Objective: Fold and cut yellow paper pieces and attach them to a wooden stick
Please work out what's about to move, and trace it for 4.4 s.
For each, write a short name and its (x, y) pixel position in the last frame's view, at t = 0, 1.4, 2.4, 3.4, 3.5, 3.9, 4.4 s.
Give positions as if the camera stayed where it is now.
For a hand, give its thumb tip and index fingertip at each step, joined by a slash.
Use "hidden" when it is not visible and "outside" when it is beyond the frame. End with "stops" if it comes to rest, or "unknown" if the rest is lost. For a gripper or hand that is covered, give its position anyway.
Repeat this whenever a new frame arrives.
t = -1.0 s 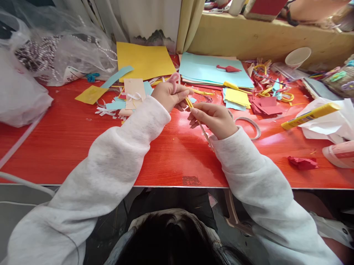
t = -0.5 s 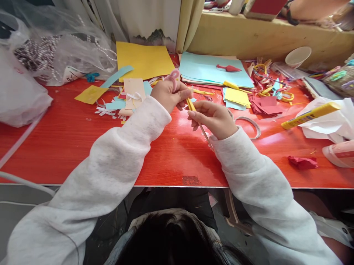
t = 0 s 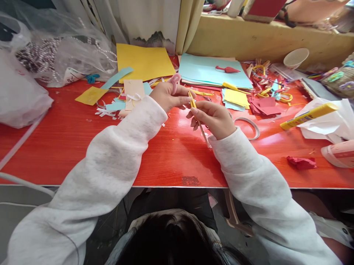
left hand: (193, 99)/(194, 99) (187, 94)/(190, 96) (200, 95)/(190, 101) (196, 91)/(185, 102) (193, 91)/(183, 103) (199, 87)/(187, 99) (197, 95)/(187, 97)
right hand: (190, 108)/(188, 111) (192, 106)/(189, 110) (197, 100)/(185, 109) (189, 109)/(182, 112) (190, 106)/(182, 111) (191, 108)/(185, 111) (191, 103)/(188, 104)

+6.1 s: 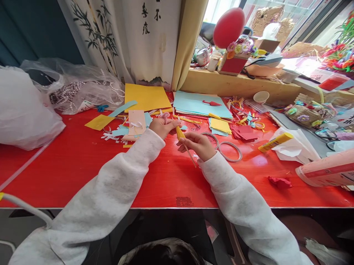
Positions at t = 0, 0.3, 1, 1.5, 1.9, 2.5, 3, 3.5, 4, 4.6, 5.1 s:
wooden stick with yellow paper tip: (185, 146) (184, 137) (181, 130) (175, 126) (179, 124) (176, 118) (179, 118) (192, 124) (191, 124) (203, 124) (210, 120)
left hand: (185, 119)/(181, 127) (185, 117)/(179, 126) (186, 117)/(183, 122) (183, 115)/(174, 120) (190, 122)/(183, 128) (191, 128)/(183, 133) (190, 129)/(186, 135) (198, 142)/(192, 144) (197, 141)/(191, 143) (195, 132)/(192, 130) (191, 123)/(190, 126)
right hand: (179, 139)/(179, 140) (180, 141)/(177, 142) (185, 137)/(175, 143) (181, 141)/(180, 139) (184, 137)/(181, 139) (184, 136)/(180, 137) (191, 127)/(188, 134) (190, 132)/(189, 132) (189, 133)/(189, 133) (200, 125)/(199, 129) (200, 127)/(200, 127)

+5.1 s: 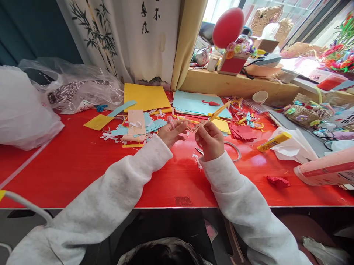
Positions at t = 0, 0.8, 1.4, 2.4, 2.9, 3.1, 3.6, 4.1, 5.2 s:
wooden stick with yellow paper tip: (209, 120) (207, 123) (200, 123) (198, 123) (195, 122) (188, 122) (175, 121) (169, 118) (177, 122)
left hand: (190, 123)/(189, 126) (185, 125)/(189, 126) (191, 132)/(196, 123) (192, 133)/(190, 132) (192, 136)/(186, 139) (191, 133)/(185, 127) (186, 130)/(178, 134) (182, 125)/(177, 130) (186, 134)/(177, 137)
right hand: (199, 127)/(198, 127) (193, 129)/(194, 129) (196, 128)/(191, 125) (194, 129)/(187, 123) (190, 129)/(184, 126) (187, 133)/(185, 124) (178, 139)/(179, 148) (178, 141)/(175, 139) (178, 137)/(176, 137)

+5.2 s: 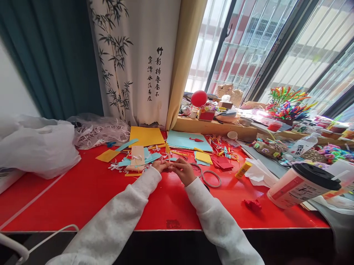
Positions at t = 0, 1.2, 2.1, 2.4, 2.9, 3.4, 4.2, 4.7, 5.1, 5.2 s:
wooden stick with yellow paper tip: (169, 155) (170, 152) (163, 150) (162, 154) (163, 155) (165, 153) (168, 154) stops
left hand: (175, 164)/(169, 166) (173, 162)/(172, 164) (173, 162)/(172, 163) (174, 161)/(173, 162) (172, 156)/(172, 159) (173, 158)/(173, 160) (175, 160)/(172, 155) (174, 159)/(174, 155) (174, 160)/(170, 159) (174, 160)/(171, 160)
right hand: (170, 166)/(168, 166) (172, 166)/(169, 166) (175, 163)/(173, 161) (175, 162)/(175, 158) (176, 161)/(179, 158) (175, 164)/(173, 163) (176, 162)/(175, 159) (175, 163)/(173, 163) stops

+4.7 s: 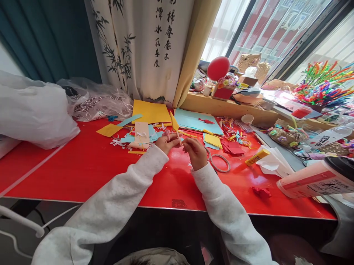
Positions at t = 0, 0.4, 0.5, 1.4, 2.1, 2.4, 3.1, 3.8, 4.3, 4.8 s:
wooden stick with yellow paper tip: (177, 130) (177, 131) (178, 131) (177, 132) (175, 149) (178, 161) stops
thin tape roll: (220, 163) (220, 163) (220, 163) (220, 163) (220, 163) (220, 163) (220, 163) (209, 160) (203, 161) (206, 164)
left hand: (183, 139)/(183, 135) (184, 140)/(178, 139) (184, 140)/(179, 140) (183, 144)/(180, 142) (179, 144)/(180, 141) (181, 149)/(179, 145) (176, 149)/(177, 147) (202, 169)/(201, 160) (202, 169)/(199, 169) (202, 167)/(202, 162)
right hand: (184, 144)/(182, 143) (184, 144)/(181, 141) (184, 144)/(180, 141) (183, 144)/(180, 137) (182, 144)/(180, 141) (186, 145)/(184, 138) (294, 184)/(262, 185) (213, 176)/(211, 175) (201, 176)/(201, 170) (199, 174)/(197, 166)

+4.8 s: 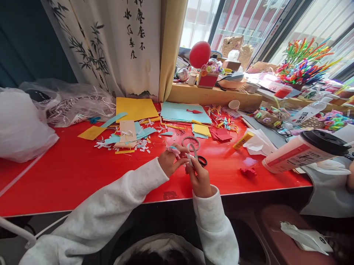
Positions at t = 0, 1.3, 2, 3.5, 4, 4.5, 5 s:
wooden stick with yellow paper tip: (167, 156) (167, 156) (167, 156) (177, 151) (174, 125) (168, 128) hidden
thin tape roll: (192, 155) (190, 158) (223, 156) (218, 156) stops
left hand: (189, 158)/(189, 154) (187, 161)/(187, 164) (166, 142)/(167, 140) (163, 139)/(161, 127) (157, 131)/(154, 126) (162, 135)/(158, 126) (161, 137)/(155, 130)
right hand: (188, 165)/(184, 158) (190, 167)/(186, 164) (217, 155)/(227, 147) (159, 143)/(161, 145) (164, 135)/(163, 137) (164, 134)/(162, 135) (157, 141)/(157, 140)

